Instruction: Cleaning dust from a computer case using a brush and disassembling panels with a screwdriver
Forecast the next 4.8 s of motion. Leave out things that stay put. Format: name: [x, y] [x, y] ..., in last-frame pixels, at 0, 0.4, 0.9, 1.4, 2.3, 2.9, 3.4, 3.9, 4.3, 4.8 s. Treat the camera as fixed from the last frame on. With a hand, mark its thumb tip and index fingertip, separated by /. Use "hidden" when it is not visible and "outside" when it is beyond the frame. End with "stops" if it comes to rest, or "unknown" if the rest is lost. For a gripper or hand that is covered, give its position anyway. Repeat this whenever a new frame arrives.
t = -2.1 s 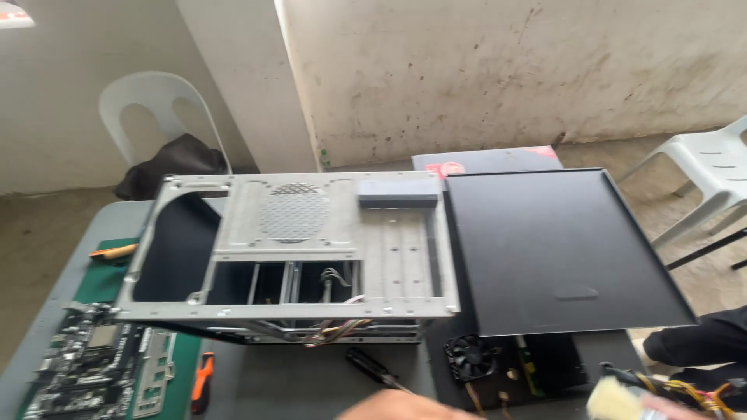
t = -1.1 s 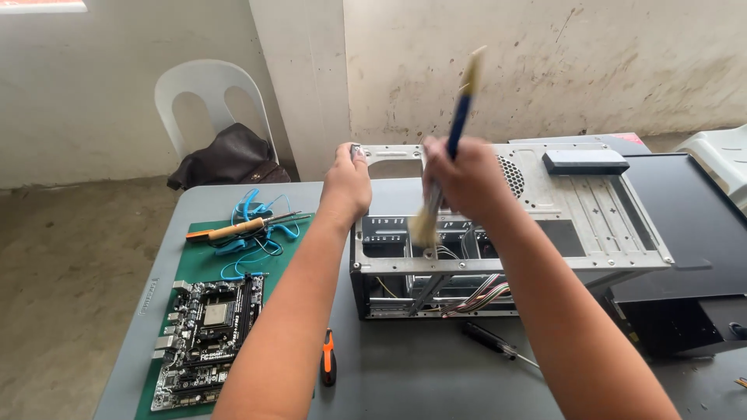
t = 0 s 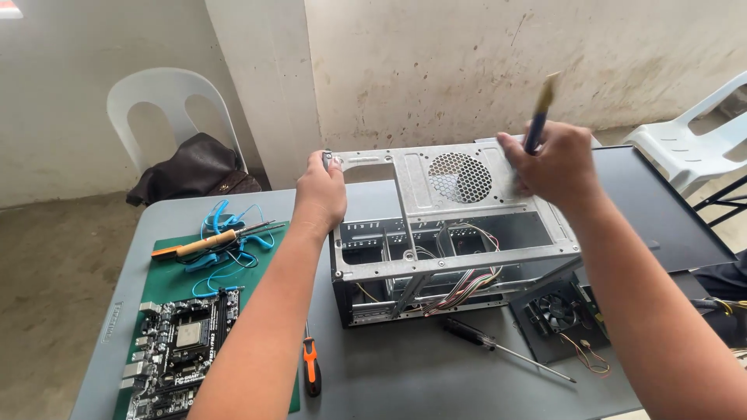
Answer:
blue-handled paintbrush: [535, 135] [537, 89] [493, 143] [491, 181] [479, 121] [583, 192] [507, 335] [467, 323] [430, 335] [549, 388]
right hand: [521, 120]/[533, 147] [519, 66]/[529, 110] [462, 132]/[462, 171] [433, 179]/[430, 193] [442, 142]/[446, 145] [510, 191]/[510, 186] [480, 309]/[474, 315] [448, 310]/[440, 315] [407, 319]/[403, 323] [542, 377]/[537, 363]

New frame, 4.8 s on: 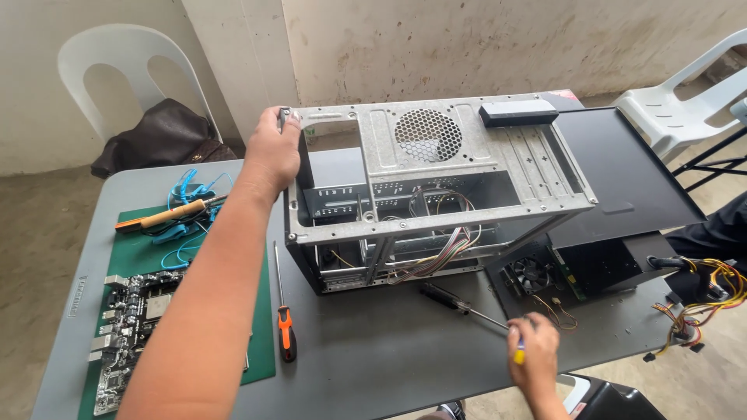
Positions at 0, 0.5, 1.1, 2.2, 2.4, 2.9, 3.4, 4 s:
blue-handled paintbrush: [519, 349] [363, 351] [365, 361] [279, 353] [283, 351] [299, 340] stops
clear-handled screwdriver: [469, 309] [472, 315] [505, 332] [566, 261] [568, 260] [566, 258] [570, 255] [552, 251]
left hand: [290, 115]/[286, 113] [281, 272]/[283, 258] [351, 375]/[346, 371] [276, 336]/[258, 345] [280, 332]/[264, 340] [264, 308]/[245, 318] [241, 228]/[232, 228] [260, 164]/[252, 144]
right hand: [513, 339]/[509, 325] [426, 325]/[426, 298] [501, 331]/[506, 313] [569, 259]/[580, 259] [568, 259]/[578, 258] [562, 263]/[576, 257] [565, 262]/[578, 255] [557, 247]/[570, 245]

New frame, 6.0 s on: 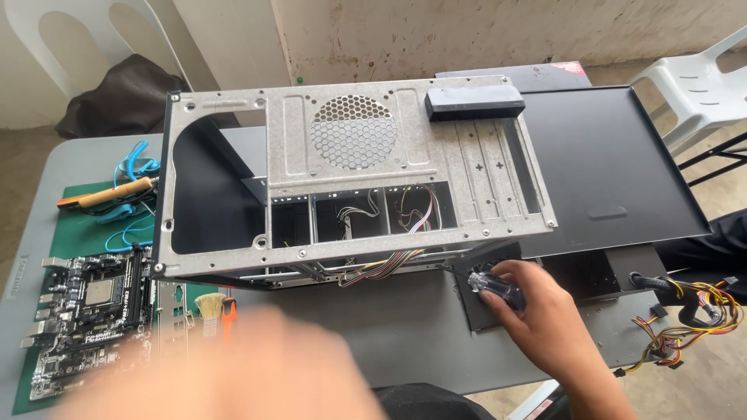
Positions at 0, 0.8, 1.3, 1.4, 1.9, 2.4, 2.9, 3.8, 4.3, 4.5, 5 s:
clear-handled screwdriver: [491, 286] [490, 282] [495, 284] [495, 284] [496, 281] [498, 284] [495, 289] [502, 283] [514, 293] [556, 315] [680, 387]
left hand: outside [400, 112]/[394, 73] [404, 115]/[397, 77] [404, 116]/[398, 78] [404, 116]/[398, 76] [403, 114]/[397, 76] [401, 113]/[395, 76] [402, 114]/[396, 77] [429, 130]/[477, 132] [458, 352]/[463, 356] [424, 272]/[434, 264]
right hand: [503, 300]/[502, 288] [493, 279]/[523, 282] [496, 293]/[516, 259] [499, 275]/[536, 292] [512, 300]/[507, 281] [504, 285]/[517, 279] [511, 312]/[509, 295] [502, 285]/[525, 283] [527, 309]/[530, 297] [575, 329]/[589, 303] [708, 405]/[728, 388]

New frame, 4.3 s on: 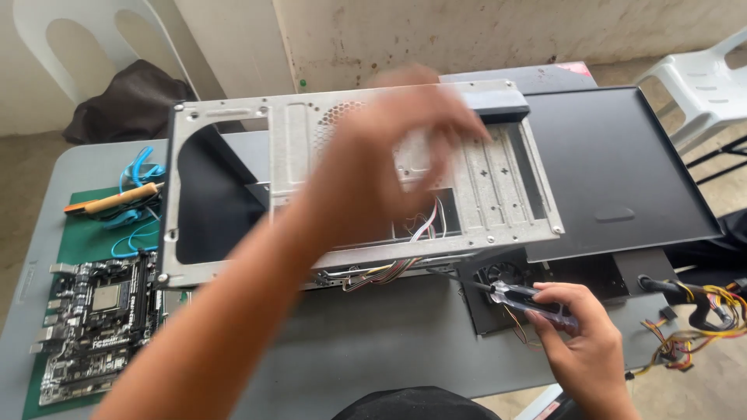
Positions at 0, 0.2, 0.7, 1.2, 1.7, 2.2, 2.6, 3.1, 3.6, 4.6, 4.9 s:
clear-handled screwdriver: [519, 299] [563, 320] [690, 394] [728, 393] [737, 386] [729, 404] [719, 415] outside [634, 331] hidden hidden
open metal computer case: [358, 190] [358, 190] [358, 190] [358, 190] [358, 190] [358, 190] [358, 190] [358, 190] [358, 189] [265, 208] [290, 202]
left hand: [434, 139]/[482, 142] [463, 358]/[468, 361] [428, 275]/[438, 268] [441, 262]/[435, 255] [423, 271]/[427, 268] [425, 264]/[426, 257] [490, 306]/[469, 313] [565, 286]/[558, 295] [481, 239]/[462, 249] [340, 271]/[283, 231] [400, 306]/[407, 238]
right hand: [532, 314]/[536, 303] [582, 334]/[596, 309] [718, 412]/[739, 395] outside outside [746, 412]/outside outside outside [671, 328]/[677, 300] unknown

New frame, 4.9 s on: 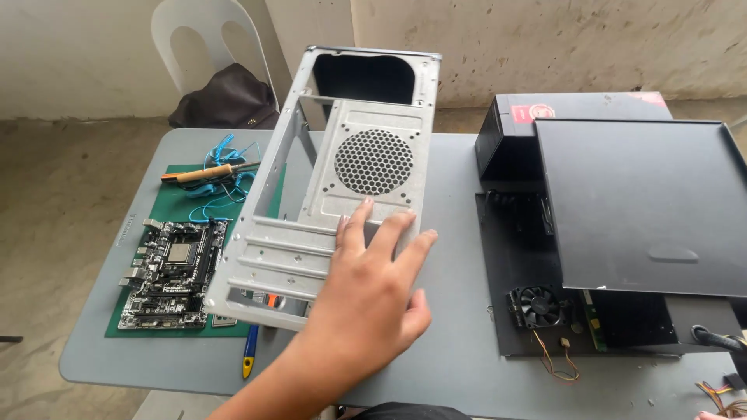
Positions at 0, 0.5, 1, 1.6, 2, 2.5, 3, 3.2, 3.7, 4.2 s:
clear-handled screwdriver: hidden hidden [625, 366] [578, 358] [579, 363] [598, 361] [545, 358] [537, 356] [547, 354] [551, 354]
open metal computer case: [336, 192] [384, 203] [415, 226] [434, 246] [438, 247] [437, 246] [440, 242] stops
left hand: [416, 295]/[431, 234] [352, 309]/[355, 210] [294, 282]/[361, 229] [312, 302]/[363, 243] [313, 291]/[363, 237] [312, 288]/[362, 238] [315, 290]/[359, 244] [317, 293]/[362, 242] [321, 285]/[363, 240] [322, 284]/[364, 239]

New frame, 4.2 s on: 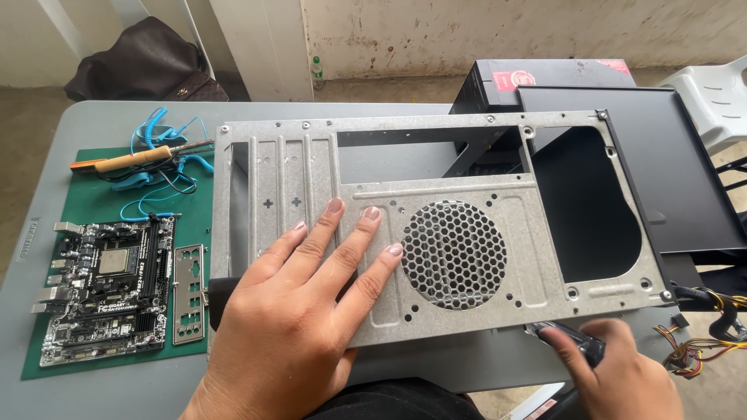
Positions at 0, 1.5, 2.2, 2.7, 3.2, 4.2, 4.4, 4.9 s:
clear-handled screwdriver: [560, 338] [570, 348] [577, 338] [565, 350] [576, 337] [583, 343] [580, 344] [570, 351]
right hand: [547, 336]/[590, 334] [564, 352]/[596, 322] [587, 343]/[626, 316] [569, 339]/[609, 328] [572, 335]/[600, 324] [592, 343]/[616, 321] [578, 330]/[591, 322] [565, 338]/[571, 335]

